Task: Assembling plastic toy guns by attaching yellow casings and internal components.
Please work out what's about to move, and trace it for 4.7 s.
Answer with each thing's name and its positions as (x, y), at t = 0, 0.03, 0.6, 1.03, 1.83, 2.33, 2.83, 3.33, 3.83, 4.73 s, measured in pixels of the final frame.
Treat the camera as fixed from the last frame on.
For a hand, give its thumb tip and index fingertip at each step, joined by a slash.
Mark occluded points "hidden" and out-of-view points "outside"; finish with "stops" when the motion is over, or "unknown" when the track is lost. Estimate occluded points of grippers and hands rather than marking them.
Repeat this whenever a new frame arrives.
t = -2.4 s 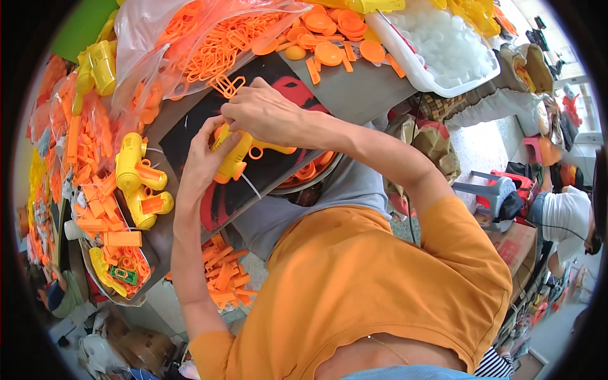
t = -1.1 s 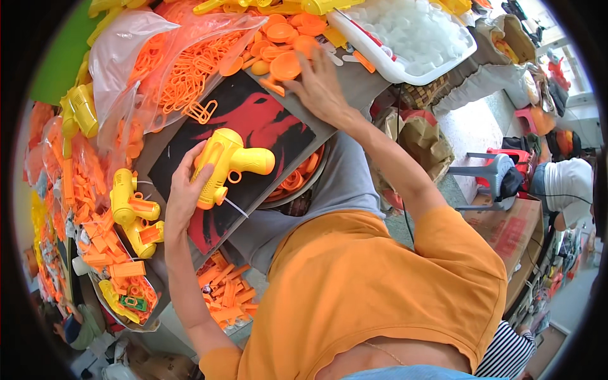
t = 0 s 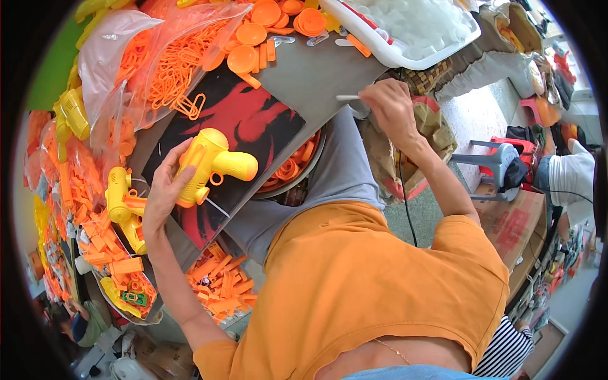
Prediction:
yellow toy gun: (206, 161) (208, 161) (232, 134) (230, 140) (231, 138) (232, 138) (231, 142) (236, 141) (368, 117) hidden
blue oval label: (348, 97) (344, 97) (254, 101) (241, 117) (229, 127) (228, 127) (221, 137) (225, 133) (375, 115) hidden
left hand: (194, 165)/(193, 141) (196, 163)/(195, 140) (218, 144)/(209, 133) (220, 145)/(211, 135) (222, 145)/(213, 136) (222, 145)/(214, 137) (223, 147)/(215, 135) (222, 152)/(219, 140) (161, 189)/(157, 174) (110, 174)/(95, 181)
right hand: (364, 104)/(363, 94) (362, 100)/(360, 93) (267, 95)/(267, 98) (246, 109)/(258, 109) (238, 115)/(252, 112) (243, 116)/(256, 109) (237, 131)/(218, 124) (232, 124)/(225, 113) (375, 126)/(364, 84) (427, 84)/(433, 80)

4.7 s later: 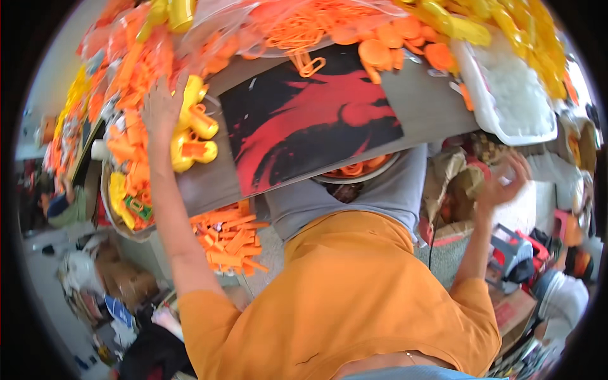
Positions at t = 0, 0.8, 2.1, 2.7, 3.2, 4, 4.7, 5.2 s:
yellow toy gun: (191, 103) (187, 141) (234, 125) (271, 111) (311, 91) (313, 88) (331, 148) (274, 127)
orange muzzle ring: hidden hidden (389, 146) (349, 94) (332, 71) (334, 72) (296, 80) (270, 88)
left hand: (184, 79)/(162, 78) (188, 138)/(158, 119) (260, 131)/(225, 95) (295, 129)/(272, 86) (335, 113)/(314, 73) (333, 110)/(319, 71) (339, 157)/(355, 114) (274, 127)/(271, 80)
right hand: (504, 158)/(511, 158) (407, 140)/(406, 134) (408, 170)/(402, 158) (353, 102)/(343, 75) (343, 77)/(325, 50) (346, 89)/(324, 49) (321, 105)/(311, 107) (374, 70)/(365, 62)

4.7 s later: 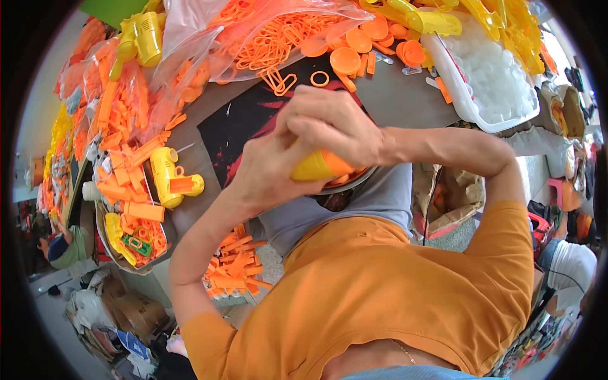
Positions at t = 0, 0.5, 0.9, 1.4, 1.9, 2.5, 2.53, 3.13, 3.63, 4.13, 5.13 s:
yellow toy gun: (312, 163) (252, 154) (242, 169) (262, 95) (251, 100) (246, 105) (245, 105) (284, 125) (260, 126) (296, 119) (314, 137)
orange muzzle ring: (267, 104) (242, 115) (209, 125) (227, 74) (225, 84) (214, 90) (213, 90) hidden hidden hidden hidden
flat orange strip: hidden hidden (345, 72) (293, 107) (295, 125) hidden hidden hidden hidden hidden hidden
left hand: (320, 171)/(329, 129) (252, 155)/(242, 106) (196, 146)/(243, 120) (236, 91)/(228, 76) (285, 103)/(234, 87) (269, 100)/(223, 89) (267, 100)/(221, 90) (284, 145)/(261, 101) (276, 145)/(240, 109) (314, 135)/(285, 99) (333, 148)/(317, 106)
right hand: (294, 127)/(285, 128) (344, 78)/(334, 71) (348, 74)/(343, 65) (296, 109)/(292, 96) (291, 114)/(286, 110) (269, 119)/(272, 91) (268, 118)/(271, 90) (299, 109)/(299, 76) (362, 47)/(365, 42) (342, 51)/(326, 54) (291, 99)/(293, 108)

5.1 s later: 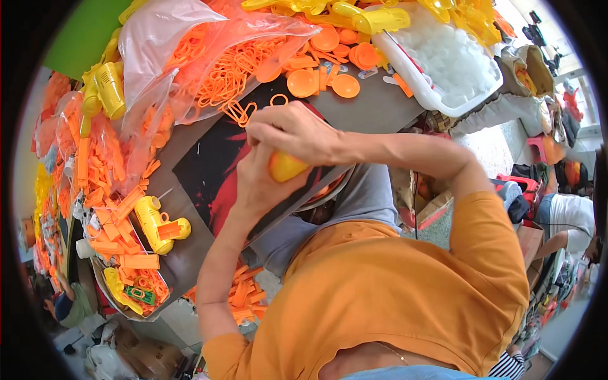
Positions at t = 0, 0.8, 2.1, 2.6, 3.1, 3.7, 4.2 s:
yellow toy gun: (285, 165) (232, 164) (265, 171) (270, 176) (272, 179) (235, 205) (216, 235)
orange muzzle ring: hidden (257, 214) (277, 227) (275, 233) (284, 235) (192, 193) (173, 220)
large orange dome cap: hidden (213, 154) (247, 152) (256, 157) (259, 160) (268, 218) (243, 255)
small orange dome cap: hidden (310, 94) (313, 126) hidden hidden hidden (266, 210)
left hand: (306, 170)/(283, 133) (249, 169)/(195, 148) (279, 173)/(238, 142) (285, 177)/(245, 145) (290, 180)/(247, 149) (213, 187)/(195, 177) (187, 221)/(185, 205)
right hand: (256, 134)/(260, 141) (320, 78)/(305, 82) (297, 84)/(271, 103) (286, 108)/(260, 112) (277, 102)/(256, 133) (258, 162)/(256, 159) (216, 52)/(215, 45)

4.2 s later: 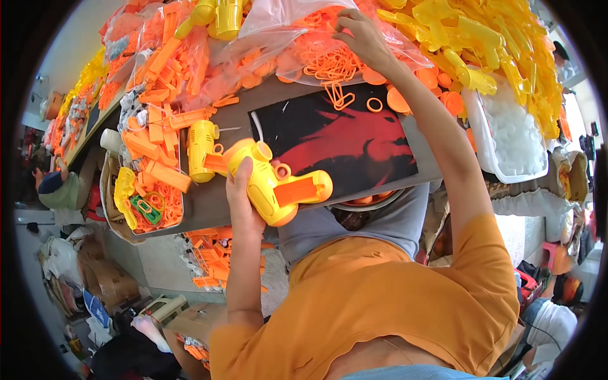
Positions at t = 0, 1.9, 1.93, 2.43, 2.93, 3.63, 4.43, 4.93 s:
yellow toy gun: (268, 185) (347, 136) (346, 135) (320, 155) (339, 142) (334, 149) (344, 136) (342, 139)
blue oval label: (449, 118) (449, 118) (449, 118) (449, 118) (449, 118) (449, 118) (438, 141) (433, 143)
orange muzzle ring: (234, 151) (344, 113) (344, 110) (337, 134) hidden hidden (376, 126) (373, 127)
small orange dome cap: (327, 185) (367, 199) (365, 197) (310, 212) (333, 190) (331, 192) (329, 190) (326, 191)
left hand: (250, 158)/(251, 145) (361, 130)/(332, 95) (361, 129)/(332, 94) (329, 165)/(323, 122) (330, 150)/(324, 127) (327, 136)/(328, 127) (325, 133)/(325, 123) (322, 133)/(322, 125)
right hand: (340, 35)/(341, 30) (366, 132)/(355, 117) (366, 132)/(356, 116) (349, 105)/(348, 96) (351, 116)/(349, 109) (337, 135)/(338, 132) (449, 152)/(443, 141) (440, 140)/(447, 139)

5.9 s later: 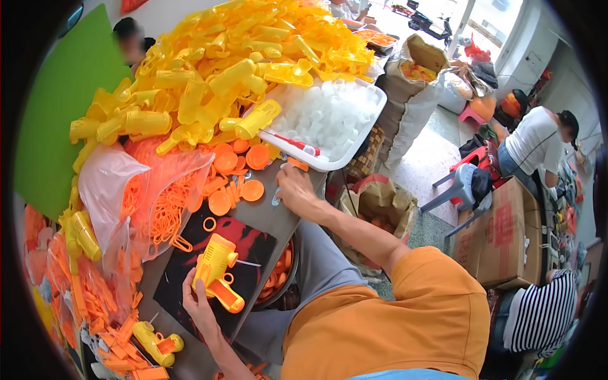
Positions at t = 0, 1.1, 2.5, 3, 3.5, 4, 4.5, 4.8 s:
yellow toy gun: (215, 267) (214, 262) (220, 268) (218, 268) (221, 264) (186, 285) (209, 279) (209, 279)
blue oval label: (276, 198) (308, 195) (210, 266) (211, 267) (212, 265) hidden hidden hidden
large orange dome cap: hidden hidden hidden hidden hidden (168, 268) (214, 255) (214, 255)
small orange dome cap: (237, 306) (238, 306) (246, 298) (246, 300) (249, 300) (209, 272) (250, 272) (250, 272)
left hand: (197, 279)/(195, 270) (197, 275)/(194, 265) (216, 272)/(205, 260) (218, 276)/(213, 268) (218, 276)/(214, 269) (198, 294)/(167, 277) (184, 249)/(176, 246) (174, 255)/(170, 252)
right hand: (278, 196)/(279, 185) (309, 189)/(318, 185) (229, 254)/(213, 254) (229, 255)/(211, 249) (219, 259)/(207, 242) (183, 242)/(189, 242) (193, 238)/(191, 236) (190, 244)/(181, 230)

